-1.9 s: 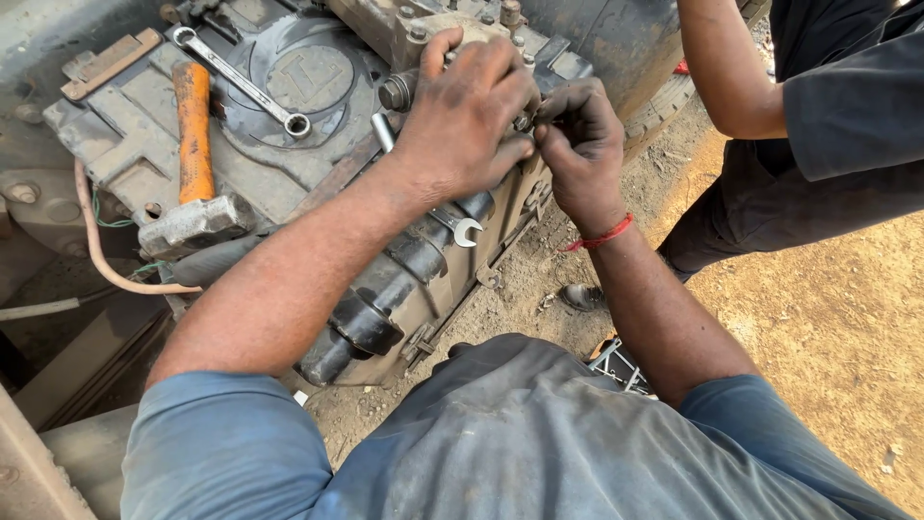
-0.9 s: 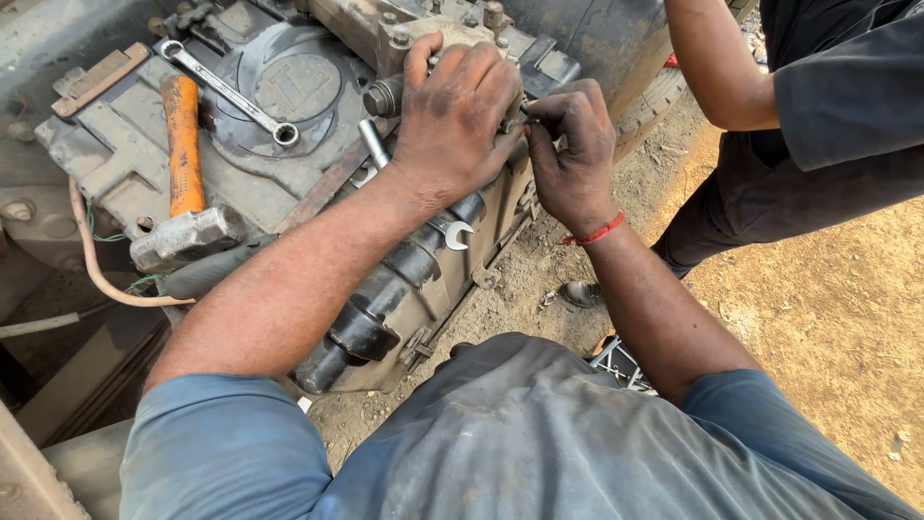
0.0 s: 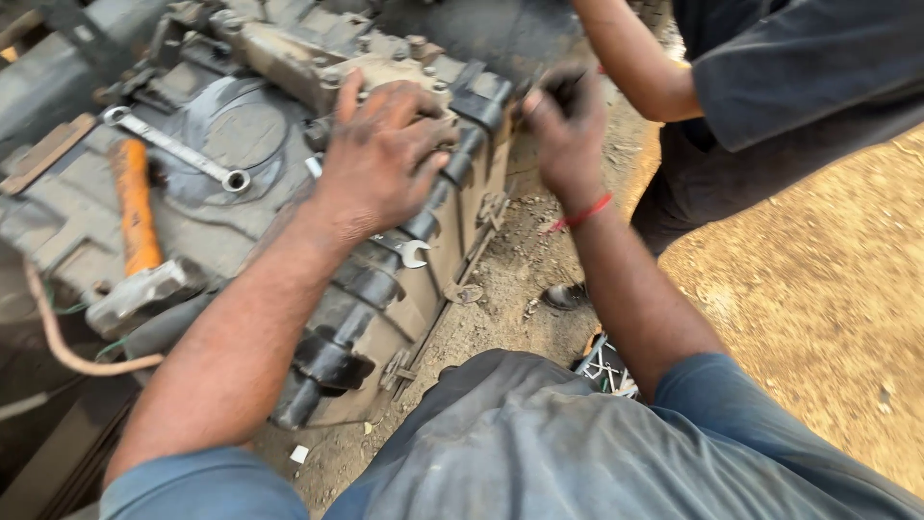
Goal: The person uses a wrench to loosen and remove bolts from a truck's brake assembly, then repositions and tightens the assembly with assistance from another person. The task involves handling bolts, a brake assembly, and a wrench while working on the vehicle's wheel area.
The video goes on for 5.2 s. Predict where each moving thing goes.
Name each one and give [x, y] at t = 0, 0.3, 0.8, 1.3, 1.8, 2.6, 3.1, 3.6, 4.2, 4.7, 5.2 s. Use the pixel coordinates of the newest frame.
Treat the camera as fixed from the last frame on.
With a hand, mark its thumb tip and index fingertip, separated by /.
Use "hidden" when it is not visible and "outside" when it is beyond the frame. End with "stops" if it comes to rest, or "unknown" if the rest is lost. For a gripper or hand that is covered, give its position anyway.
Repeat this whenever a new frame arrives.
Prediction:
small dark threaded bolt fitting: [531, 90] [652, 16] [678, 12] [482, 161] [489, 214] [642, 105] [620, 59] [600, 73] [565, 125] [560, 129] [488, 74]
left hand: [445, 157]/[446, 138] [443, 153]/[432, 135] [447, 150]/[431, 122] [475, 163]/[468, 148] [504, 243]/[469, 212] [416, 95]/[397, 95] [422, 37]/[408, 24] [425, 52]/[409, 48] [408, 81]/[376, 65] [426, 62]/[384, 56] outside
right hand: [531, 97]/[547, 87] [664, 28]/[670, 22] [678, 19]/[694, 17] [497, 169]/[494, 159] [497, 221]/[495, 196] [648, 108]/[658, 99] [618, 64]/[623, 59] [600, 73]/[599, 65] [567, 130]/[568, 117] [565, 135]/[566, 122] [492, 77]/[489, 68]

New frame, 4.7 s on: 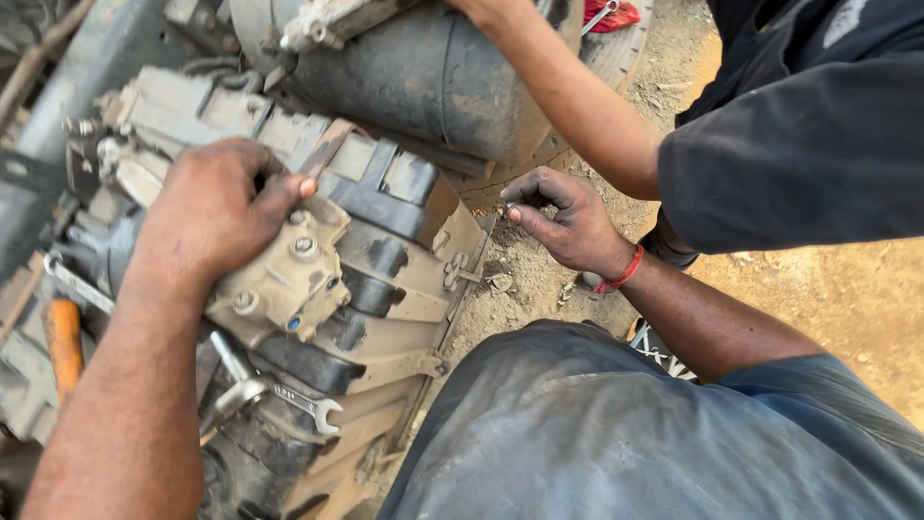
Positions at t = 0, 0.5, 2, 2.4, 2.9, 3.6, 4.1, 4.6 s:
small dark threaded bolt fitting: [505, 209] [386, 187] hidden [363, 235] stops
silver open-end wrench: [284, 393] [284, 393] [383, 380] [463, 186] [348, 161] [353, 181] [361, 174] [348, 114]
left hand: [311, 186]/[269, 179] [272, 135]/[244, 137] [368, 240]/[318, 193] [333, 255]/[261, 148] [335, 275]/[217, 178] [323, 245]/[266, 196] [302, 219]/[264, 195] [298, 214]/[240, 175]
right hand: [513, 215]/[513, 200] [395, 185]/[385, 181] [415, 374]/[423, 371] [493, 184]/[518, 173] [374, 155]/[385, 125] [384, 186]/[376, 174] [374, 180]/[361, 155] [353, 78]/[342, 74]

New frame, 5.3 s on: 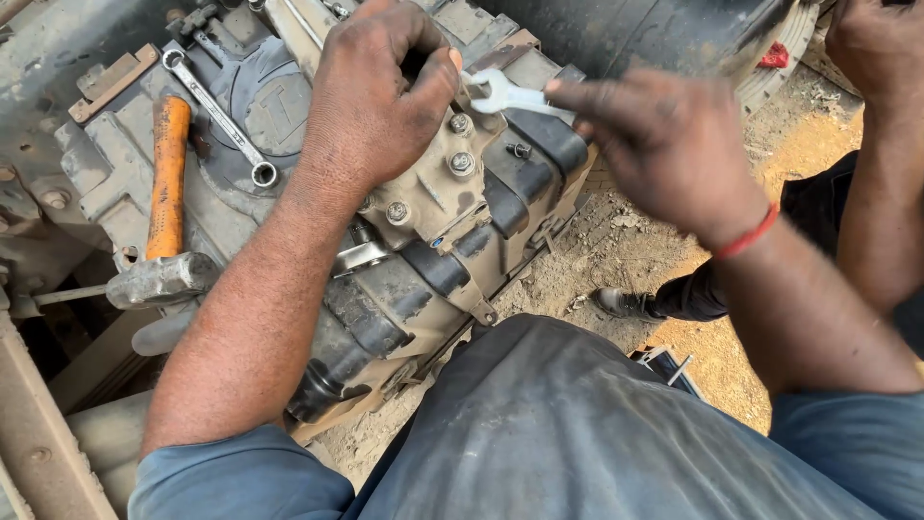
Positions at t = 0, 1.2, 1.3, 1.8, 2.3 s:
silver open-end wrench: [552, 104] [594, 75] [600, 71] [545, 78] hidden
right hand: [576, 121]/[557, 96] [574, 66]/[555, 28] [600, 89]/[578, 43] [558, 79]/[564, 46] unknown

